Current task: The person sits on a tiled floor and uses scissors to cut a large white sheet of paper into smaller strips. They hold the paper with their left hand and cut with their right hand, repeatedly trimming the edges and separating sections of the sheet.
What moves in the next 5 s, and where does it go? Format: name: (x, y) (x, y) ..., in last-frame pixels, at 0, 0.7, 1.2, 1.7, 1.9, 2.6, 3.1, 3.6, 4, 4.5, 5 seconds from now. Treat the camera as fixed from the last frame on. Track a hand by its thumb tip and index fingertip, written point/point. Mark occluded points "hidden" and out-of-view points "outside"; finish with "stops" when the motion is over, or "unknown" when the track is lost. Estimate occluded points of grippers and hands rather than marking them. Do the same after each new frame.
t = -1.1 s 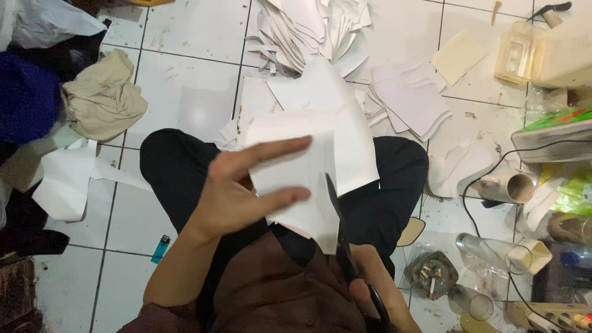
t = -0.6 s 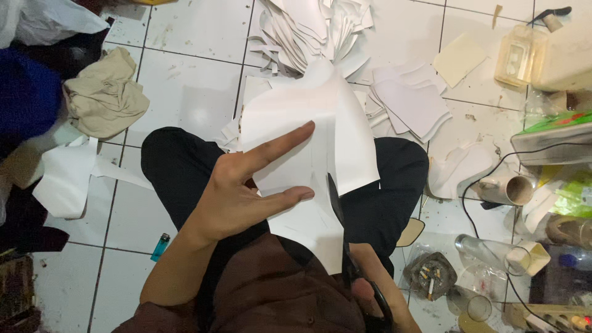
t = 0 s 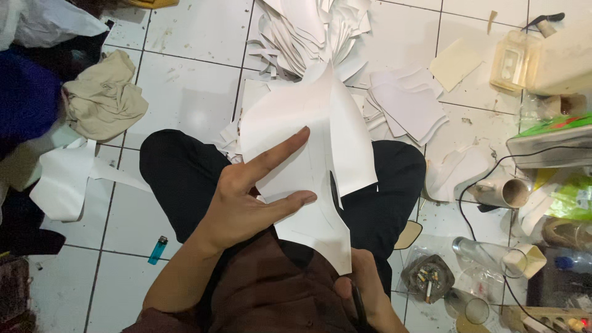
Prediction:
white paper sheet: (294, 166) (303, 174) (300, 136) (300, 145) (298, 145) (302, 168) (302, 172) (295, 182) (306, 187) (305, 189) (311, 191)
black scissors: (350, 259) (347, 246) (339, 240) (340, 243) (339, 244) (336, 242) (337, 245) (332, 248) (341, 244) stops
left hand: (312, 202)/(300, 141) (318, 216)/(310, 152) (317, 203)/(304, 143) (319, 205)/(303, 148) (317, 207)/(302, 150) (310, 212)/(306, 179) (313, 209)/(308, 156) (300, 193)/(298, 170) (320, 210)/(320, 161) (325, 210)/(313, 159) (332, 212)/(318, 161)
right hand: (332, 276)/(348, 279) (333, 276)/(349, 280) (332, 268)/(332, 269) (323, 268)/(316, 264) (318, 270)/(315, 271) (326, 279)/(321, 271) (337, 282)/(310, 263) (342, 289)/(322, 285) (331, 272)/(338, 275) (341, 275)/(339, 278) (333, 267)/(329, 274)

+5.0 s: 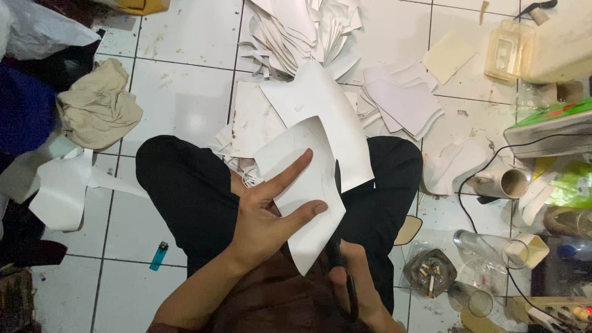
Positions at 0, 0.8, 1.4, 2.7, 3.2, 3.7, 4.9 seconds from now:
white paper sheet: (302, 190) (304, 183) (309, 188) (308, 228) (299, 192) (241, 149) (277, 161)
black scissors: (338, 240) (339, 230) (339, 227) (369, 193) (380, 182) (326, 221) (325, 230)
left hand: (323, 210)/(308, 160) (303, 201)/(315, 164) (311, 206)/(322, 169) (285, 236)/(290, 235) (318, 251)/(323, 188) (290, 169)/(279, 154) (304, 184)/(290, 162)
right hand: (328, 265)/(326, 272) (342, 259)/(322, 242) (330, 245)/(324, 243) (320, 238)/(327, 225) (312, 214)/(323, 200) (324, 256)/(305, 221) (308, 257)/(319, 258)

